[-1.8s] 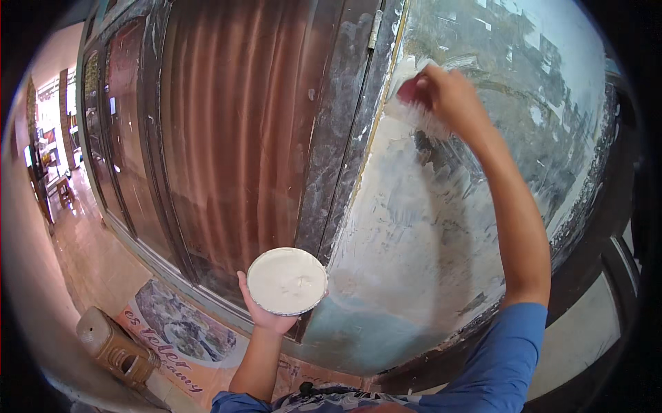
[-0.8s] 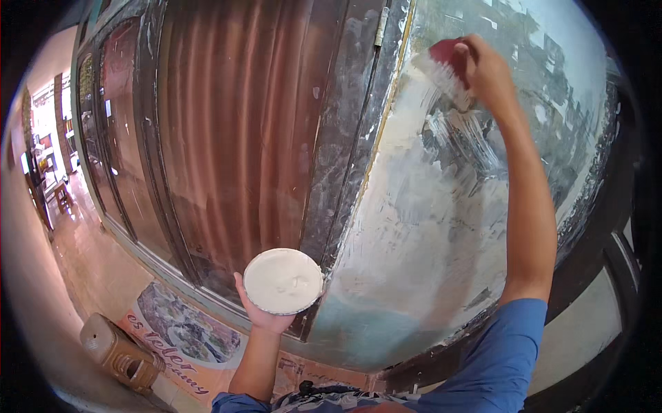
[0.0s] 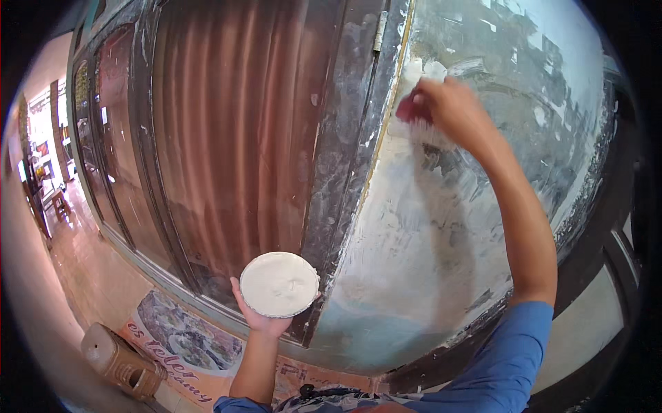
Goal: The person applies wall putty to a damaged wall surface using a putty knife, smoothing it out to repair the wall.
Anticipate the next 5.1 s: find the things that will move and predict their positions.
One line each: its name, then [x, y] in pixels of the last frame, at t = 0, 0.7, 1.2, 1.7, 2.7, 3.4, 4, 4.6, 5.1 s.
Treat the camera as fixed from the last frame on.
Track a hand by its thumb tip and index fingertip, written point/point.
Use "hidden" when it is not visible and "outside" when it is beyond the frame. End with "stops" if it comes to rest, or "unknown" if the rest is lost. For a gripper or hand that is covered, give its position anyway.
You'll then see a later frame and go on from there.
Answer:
round tub of white putty: [278, 285] [291, 283] [292, 295] [340, 306] [388, 326] [395, 326] [398, 326] [362, 303] [336, 301]
red putty scraper: [420, 117] [486, 75] [494, 72] [389, 304] [434, 319] [441, 327] [477, 302] [503, 142] [484, 92]
left hand: [234, 279]/[273, 258] [245, 276]/[286, 256] [246, 288]/[288, 267] [294, 291]/[336, 276] [352, 318]/[382, 301] [361, 320]/[389, 303] [364, 318]/[395, 303] [321, 295]/[356, 277] [290, 296]/[324, 274]
right hand: [430, 88]/[428, 83] [499, 61]/[496, 57] [510, 60]/[507, 59] [398, 279]/[390, 284] [449, 310]/[444, 309] [450, 316]/[444, 315] [468, 315]/[461, 301] [534, 130]/[521, 119] [499, 76]/[494, 71]

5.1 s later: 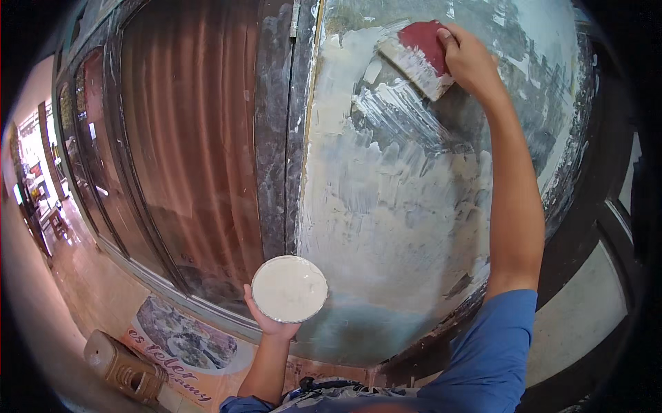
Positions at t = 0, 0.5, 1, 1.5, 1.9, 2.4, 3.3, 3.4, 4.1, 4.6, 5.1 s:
round tub of white putty: [290, 290] [284, 289] [278, 291] [274, 292] [272, 295] [268, 294] [317, 295] [323, 297] [350, 307] [374, 304] [344, 294]
red putty scraper: [420, 57] [405, 74] [392, 84] [394, 68] [392, 74] [428, 62] [376, 286] [373, 293] [407, 316] [437, 276] [465, 258]
left hand: [243, 286]/[277, 264] [238, 286]/[271, 264] [234, 290]/[265, 266] [229, 293]/[258, 270] [227, 296]/[257, 272] [222, 295]/[252, 270] [266, 290]/[305, 266] [275, 291]/[314, 268] [307, 305]/[338, 282] [331, 302]/[364, 280] [297, 295]/[330, 269]
right hand: [433, 36]/[430, 33] [423, 46]/[421, 45] [407, 58]/[410, 56] [410, 46]/[414, 45] [413, 48]/[416, 44] [444, 46]/[445, 47] [389, 258]/[380, 256] [388, 272]/[379, 271] [417, 297]/[411, 299] [437, 281]/[431, 282] [470, 249]/[451, 230]

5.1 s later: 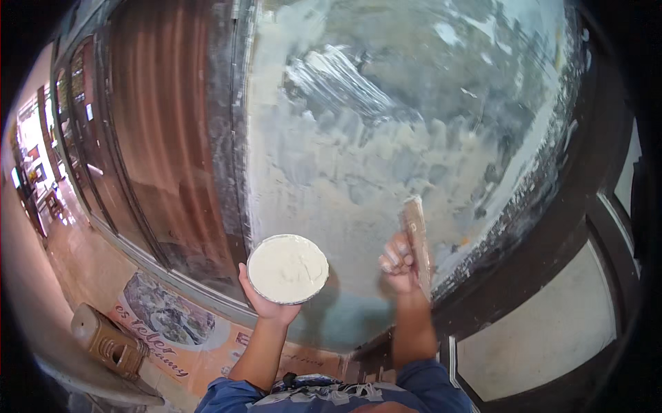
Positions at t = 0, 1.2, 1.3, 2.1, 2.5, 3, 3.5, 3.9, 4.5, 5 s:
round tub of white putty: [288, 269] [226, 253] [226, 253] [221, 267] [216, 273] [216, 272] [210, 273] [211, 275] [213, 279] [232, 278]
red putty scraper: [417, 244] [325, 76] [332, 66] [337, 51] [339, 50] [353, 41] [340, 66] [340, 78] [310, 112] [305, 232]
left hand: [239, 265]/[275, 242] [185, 252]/[213, 231] [185, 252]/[214, 231] [180, 268]/[208, 245] [175, 273]/[203, 250] [176, 272]/[203, 249] [169, 274]/[197, 251] [171, 275]/[199, 252] [174, 278]/[203, 255] [188, 274]/[221, 252]
right hand: [421, 233]/[403, 210] [336, 59]/[341, 56] [343, 52]/[347, 49] [351, 36]/[355, 33] [352, 35]/[357, 34] [364, 22]/[370, 24] [352, 45]/[358, 44] [359, 53]/[364, 52] [329, 83]/[337, 80] [323, 196]/[317, 185]

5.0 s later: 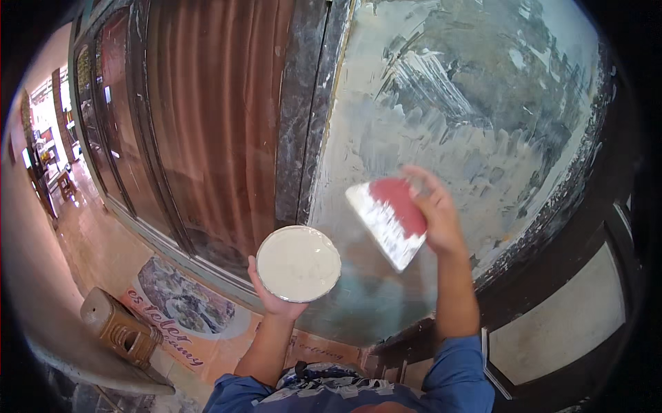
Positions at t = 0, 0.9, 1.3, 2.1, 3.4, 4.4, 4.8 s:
red putty scraper: [389, 219] [355, 281] [333, 281] [349, 267] [437, 88] [441, 56] [430, 64]
left hand: [247, 259]/[286, 236] [262, 255]/[297, 236] [266, 257]/[300, 239] [263, 256]/[294, 236] [261, 258]/[291, 236] [253, 259]/[283, 237] [251, 261]/[280, 239]
right hand: [411, 185]/[403, 175] [372, 264]/[363, 259] [348, 265]/[339, 263] [360, 257]/[351, 254] [459, 72]/[458, 68] [457, 41]/[458, 42] [447, 50]/[451, 53]

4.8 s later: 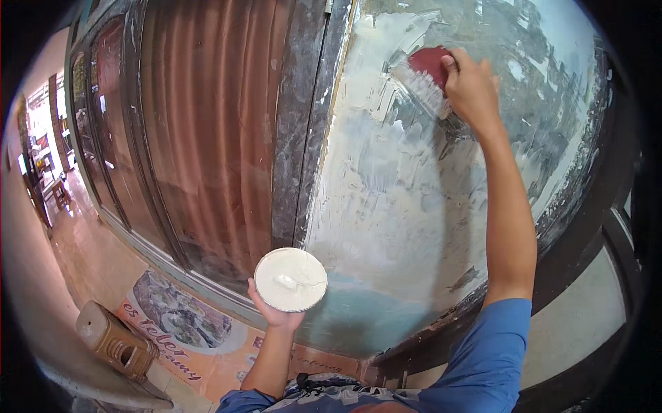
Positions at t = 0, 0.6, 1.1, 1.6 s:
round tub of white putty: [291, 280] [280, 282] [281, 283] [278, 287]
red putty scraper: [426, 77] [400, 108] [400, 107] [408, 89]
left hand: [248, 280]/[276, 257] [239, 284]/[267, 259] [239, 285]/[266, 260] [236, 290]/[263, 264]
right hand: [443, 63]/[447, 66] [422, 86]/[426, 86] [413, 88]/[418, 88] [426, 73]/[430, 71]

